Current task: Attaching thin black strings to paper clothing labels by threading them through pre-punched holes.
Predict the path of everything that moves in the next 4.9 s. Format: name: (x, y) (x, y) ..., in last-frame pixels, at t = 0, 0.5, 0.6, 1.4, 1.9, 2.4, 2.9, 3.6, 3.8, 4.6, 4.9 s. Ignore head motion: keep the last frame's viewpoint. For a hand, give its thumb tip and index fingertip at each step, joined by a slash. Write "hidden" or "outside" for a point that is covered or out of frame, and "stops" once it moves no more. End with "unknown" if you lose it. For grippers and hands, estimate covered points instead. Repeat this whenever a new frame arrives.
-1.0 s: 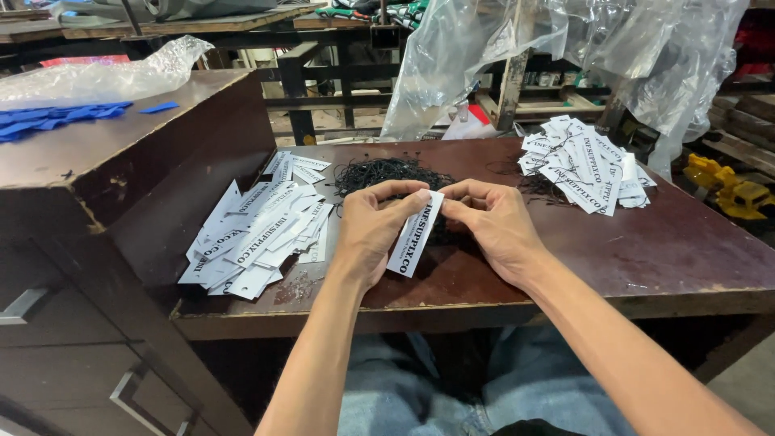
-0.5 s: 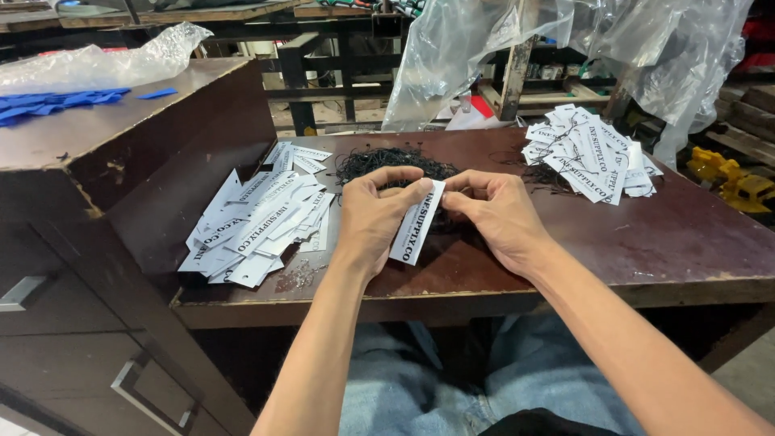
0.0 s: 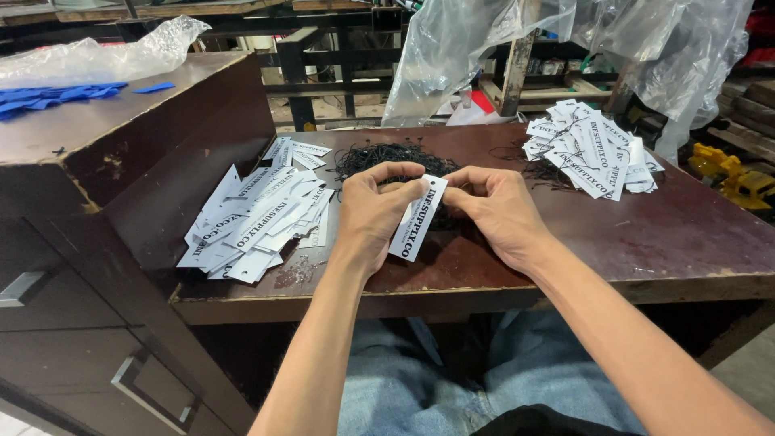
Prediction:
white printed paper label: (418, 218) (421, 216) (422, 217) (410, 211) (408, 214) (410, 216) (425, 206) (415, 192) (411, 191) (395, 190) (389, 182)
thin black string: hidden hidden hidden hidden hidden hidden (430, 158) (447, 137) (450, 135) (459, 143) (443, 145)
left hand: (429, 189)/(426, 170) (432, 188)/(433, 173) (435, 186)/(434, 173) (418, 178)/(424, 172) (413, 172)/(421, 169) (415, 163)/(421, 159) (426, 190)/(421, 175) (418, 175)/(406, 163) (412, 177)/(400, 159) (393, 173)/(381, 158) (386, 168)/(376, 152)
right hand: (426, 191)/(428, 183) (433, 187)/(429, 180) (429, 186)/(428, 180) (426, 176)/(420, 177) (418, 190)/(419, 170) (416, 170)/(419, 162) (428, 156)/(425, 142) (474, 113)/(475, 113) (483, 109)/(484, 111) (510, 140)/(514, 144) (522, 184)/(520, 179)

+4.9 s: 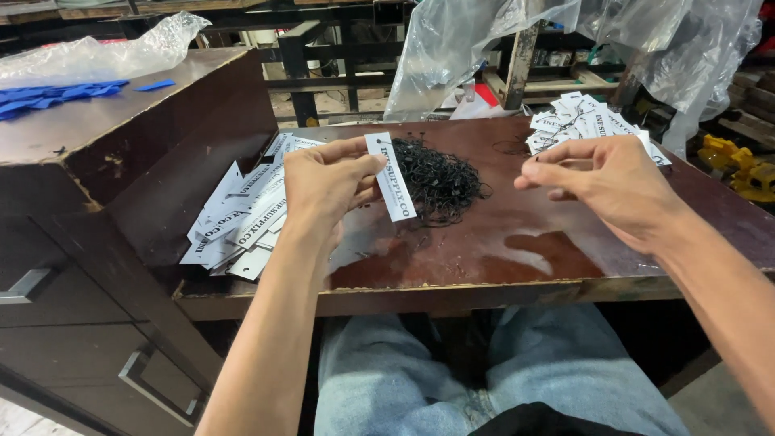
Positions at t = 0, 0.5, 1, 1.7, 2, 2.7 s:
white printed paper label: (390, 177) (429, 172) (511, 147) (505, 164) stops
thin black string: (444, 139) (416, 143) (504, 122) (498, 155) stops
left hand: (387, 162)/(377, 147) (422, 155)/(415, 155) (386, 177)/(384, 177) (293, 181)/(290, 185) (318, 196)/(316, 193) (324, 233)/(309, 284)
right hand: (525, 177)/(523, 173) (458, 198)/(449, 193) (521, 169)/(523, 164) (577, 164)/(584, 168) (569, 192)/(569, 187) (570, 239)/(572, 233)

